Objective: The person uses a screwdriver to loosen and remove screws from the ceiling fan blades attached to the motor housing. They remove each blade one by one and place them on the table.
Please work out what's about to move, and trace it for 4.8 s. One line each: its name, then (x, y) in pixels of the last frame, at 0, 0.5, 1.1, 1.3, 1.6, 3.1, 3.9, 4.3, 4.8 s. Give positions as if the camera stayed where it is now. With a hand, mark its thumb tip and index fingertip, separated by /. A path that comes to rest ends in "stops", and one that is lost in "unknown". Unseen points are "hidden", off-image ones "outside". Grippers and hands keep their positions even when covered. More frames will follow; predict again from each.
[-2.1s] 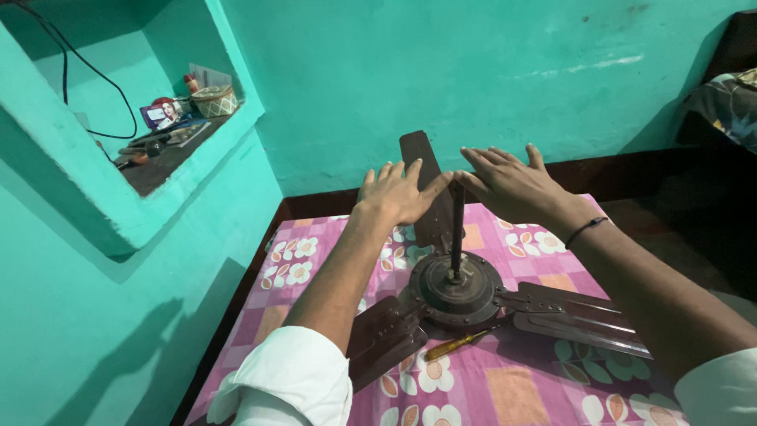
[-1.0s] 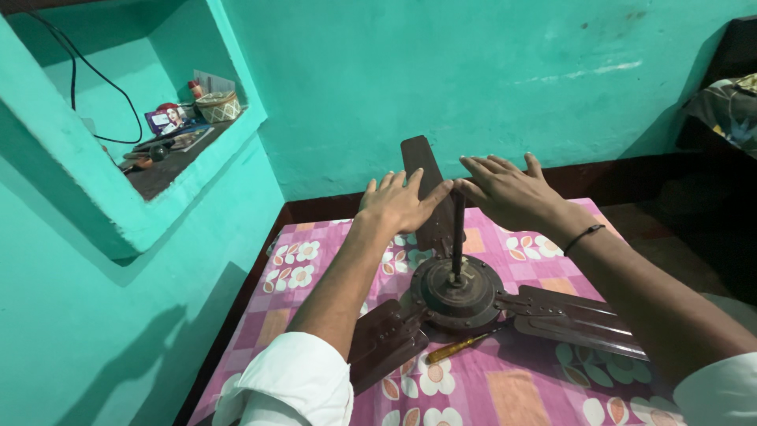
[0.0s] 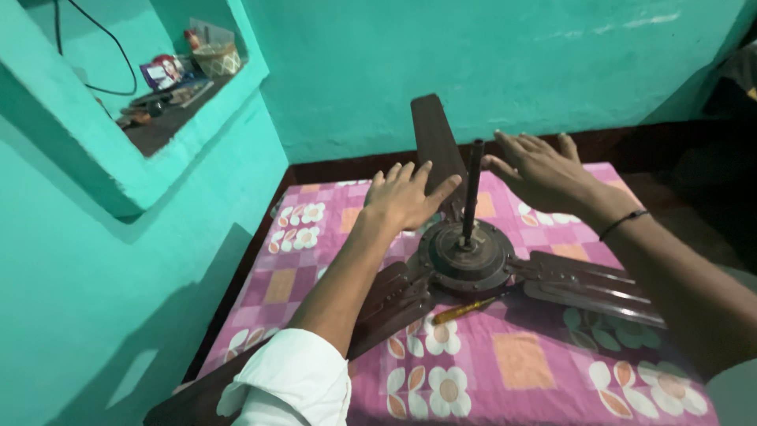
yellow-handled screwdriver: (464, 310) (464, 310) (464, 310) (464, 310) (464, 310) (464, 310) (464, 310) (456, 310) (446, 311)
left hand: (455, 181)/(424, 160) (457, 202)/(431, 182) (467, 210)/(437, 191) (471, 211)/(447, 205) (474, 216)/(449, 210) (464, 209)/(430, 192) (453, 240)/(427, 225) (444, 244)/(428, 230) (448, 238)/(439, 231)
right hand: (489, 163)/(502, 129) (486, 192)/(497, 158) (481, 202)/(493, 173) (485, 202)/(499, 172) (504, 204)/(524, 173) (496, 208)/(503, 179) (462, 299)/(458, 281) (450, 321)/(439, 308) (447, 316)/(446, 301)

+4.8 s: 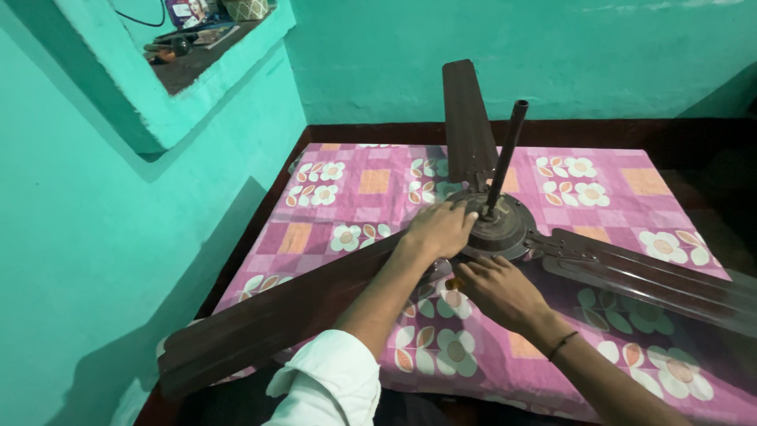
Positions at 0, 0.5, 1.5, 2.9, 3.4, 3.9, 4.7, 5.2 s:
yellow-handled screwdriver: (461, 283) (501, 249) (553, 192) (551, 195) (553, 198) (551, 193) (556, 189) (557, 191)
left hand: (471, 212)/(461, 205) (493, 187)/(496, 198) (547, 198)/(547, 189) (548, 205)/(548, 198) (556, 210)/(545, 200) (562, 204)/(549, 195) (560, 200)/(558, 182) (564, 198)/(558, 183)
right hand: (462, 288)/(463, 273) (501, 247)/(491, 226) (564, 181)/(558, 151) (556, 179)/(555, 159) (555, 177)/(573, 162) (561, 173)/(573, 166) (568, 171)/(567, 157) (568, 169)/(567, 154)

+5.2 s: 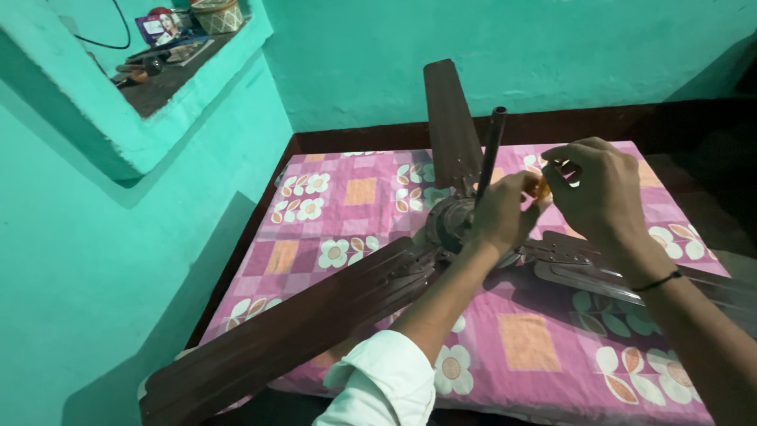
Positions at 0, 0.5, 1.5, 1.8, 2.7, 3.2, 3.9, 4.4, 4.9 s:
left hand: (549, 197)/(542, 183) (549, 201)/(539, 187) (551, 204)/(545, 190) (550, 206)/(536, 194) (543, 205)/(536, 192) (543, 204)/(539, 189) (543, 203)/(547, 190) (545, 208)/(533, 194) (543, 203)/(536, 198)

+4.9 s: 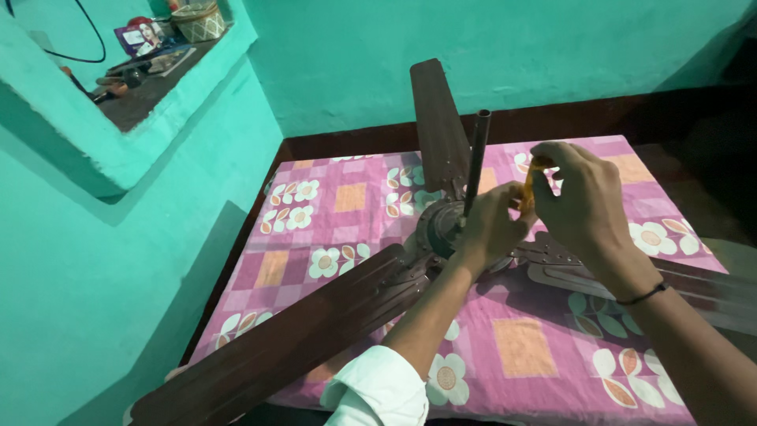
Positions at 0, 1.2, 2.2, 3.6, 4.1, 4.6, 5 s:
left hand: (539, 204)/(532, 198) (536, 202)/(530, 190) (538, 207)/(529, 196) (538, 203)/(536, 189) (543, 205)/(526, 198) (540, 203)/(539, 191) (544, 189)/(542, 175)
right hand: (537, 176)/(537, 153) (533, 179)/(530, 155) (533, 174)/(548, 166) (543, 167)/(545, 145) (534, 172)/(541, 158) (540, 183)/(536, 164) (536, 173)/(541, 153)

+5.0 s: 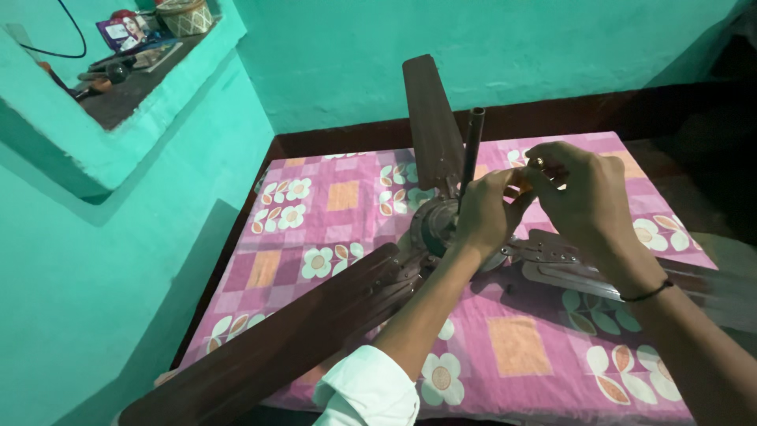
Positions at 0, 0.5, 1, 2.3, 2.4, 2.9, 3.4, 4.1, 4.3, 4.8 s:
right hand: (529, 172)/(534, 152) (534, 167)/(537, 150) (534, 167)/(537, 150) (538, 170)/(539, 154) (540, 171)/(539, 153) (540, 169)/(541, 153) (533, 162)/(547, 161) (531, 166)/(539, 161) (534, 162)/(548, 162) (537, 161)/(540, 155)

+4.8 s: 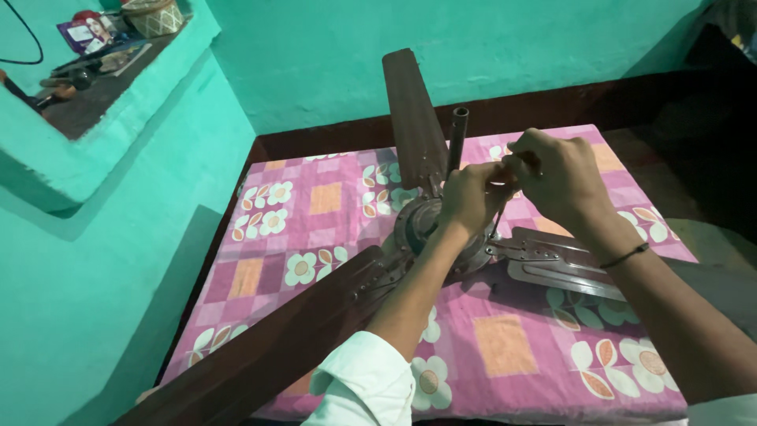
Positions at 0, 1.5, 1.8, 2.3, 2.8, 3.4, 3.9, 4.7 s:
left hand: (521, 182)/(515, 176) (527, 185)/(523, 171) (529, 185)/(522, 169) (524, 174)/(506, 169) (529, 179)/(519, 161) (531, 182)/(524, 168) (527, 181)/(516, 172) (524, 182)/(526, 173)
right hand: (518, 158)/(520, 151) (518, 166)/(513, 148) (555, 167)/(562, 146) (710, 272)/(704, 279) (683, 275)/(668, 284) (544, 175)/(554, 149) (520, 159)/(517, 148) (521, 162)/(510, 156)

